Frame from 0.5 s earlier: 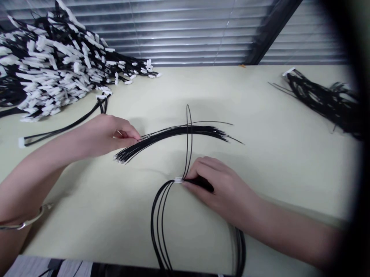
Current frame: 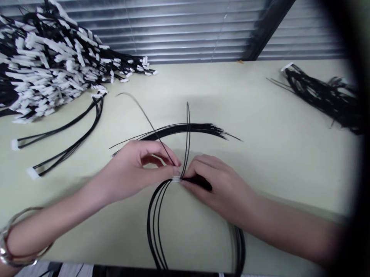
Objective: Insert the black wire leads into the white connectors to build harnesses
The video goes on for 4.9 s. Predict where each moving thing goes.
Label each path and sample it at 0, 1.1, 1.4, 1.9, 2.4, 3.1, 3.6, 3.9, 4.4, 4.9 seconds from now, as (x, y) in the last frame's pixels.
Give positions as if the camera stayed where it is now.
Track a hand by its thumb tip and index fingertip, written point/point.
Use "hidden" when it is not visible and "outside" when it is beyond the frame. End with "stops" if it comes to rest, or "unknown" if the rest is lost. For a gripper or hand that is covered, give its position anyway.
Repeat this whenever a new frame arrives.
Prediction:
black wire lead: (149, 122) (179, 128) (178, 132) (182, 138) (182, 138) (187, 138) (184, 139) (184, 139) (184, 139) hidden
black wire lead: hidden hidden hidden hidden (167, 125) (189, 127) (171, 126) (175, 129) (172, 129) (166, 136)
left hand: (177, 170)/(176, 168) (177, 174)/(181, 179) (176, 174)/(177, 179) (115, 132)/(113, 134) (117, 136)/(114, 142) (179, 172)/(176, 169) (177, 171)/(178, 172) (179, 173)/(179, 174) (178, 175)/(177, 175) (178, 177)/(177, 177)

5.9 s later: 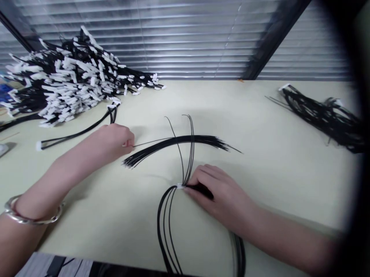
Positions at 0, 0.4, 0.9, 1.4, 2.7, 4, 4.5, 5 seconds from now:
black wire lead: hidden (197, 131) (195, 136) (183, 139) (165, 147) (189, 148) stops

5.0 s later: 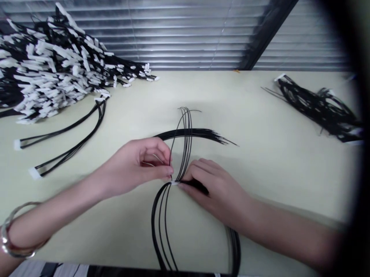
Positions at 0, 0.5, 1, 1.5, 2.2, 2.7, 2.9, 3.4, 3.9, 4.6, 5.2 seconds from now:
black wire lead: (176, 129) (177, 134) (193, 127) (226, 149) (130, 146) (157, 134) (163, 134) (150, 130) (168, 143) (169, 143) (184, 141)
black wire lead: hidden hidden hidden hidden hidden hidden hidden hidden hidden (192, 123) (176, 129)
left hand: (175, 171)/(169, 163) (177, 174)/(172, 169) (177, 174)/(177, 175) (176, 175)/(176, 176) (178, 173)/(178, 174) (178, 174)/(178, 175) (177, 174)/(178, 176) (173, 175)/(177, 179) unknown

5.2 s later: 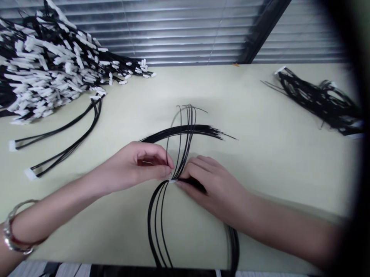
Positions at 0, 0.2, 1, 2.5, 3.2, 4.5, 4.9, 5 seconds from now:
black wire lead: (171, 125) (161, 130) (161, 138) (111, 147) (119, 146) (177, 140) (173, 140) (174, 139)
left hand: (171, 171)/(172, 172) (171, 171)/(172, 176) (171, 176)/(170, 180) (168, 174)/(175, 174) (167, 176)/(173, 177) (131, 140)/(132, 136) (126, 143)/(126, 145) (127, 140)/(126, 141)

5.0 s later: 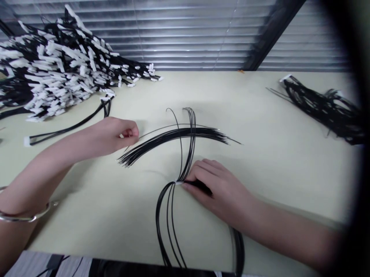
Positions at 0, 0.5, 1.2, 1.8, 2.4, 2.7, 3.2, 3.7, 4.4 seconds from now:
black wire lead: (173, 125) (191, 131) (193, 131) (178, 140) (136, 131) (170, 143) (181, 141) stops
black wire lead: hidden hidden hidden hidden hidden hidden (179, 130) (173, 133) (119, 167)
left hand: (136, 140)/(134, 142) (178, 164)/(180, 156) (181, 174)/(181, 167) (177, 178)/(179, 178) (176, 178)/(180, 177) (150, 144)/(148, 137) (139, 142)/(139, 144) (173, 158)/(169, 133) (183, 174)/(185, 171)

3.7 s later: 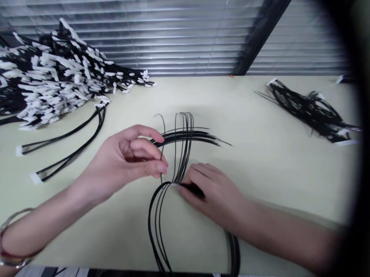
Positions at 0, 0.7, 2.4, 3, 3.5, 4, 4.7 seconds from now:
black wire lead: (164, 138) (112, 174) (173, 226) stops
black wire lead: hidden (171, 132) (171, 132) (171, 131) (171, 131) (185, 126) (160, 134)
left hand: (164, 163)/(160, 138) (176, 177)/(177, 175) (143, 152)/(152, 148) unknown

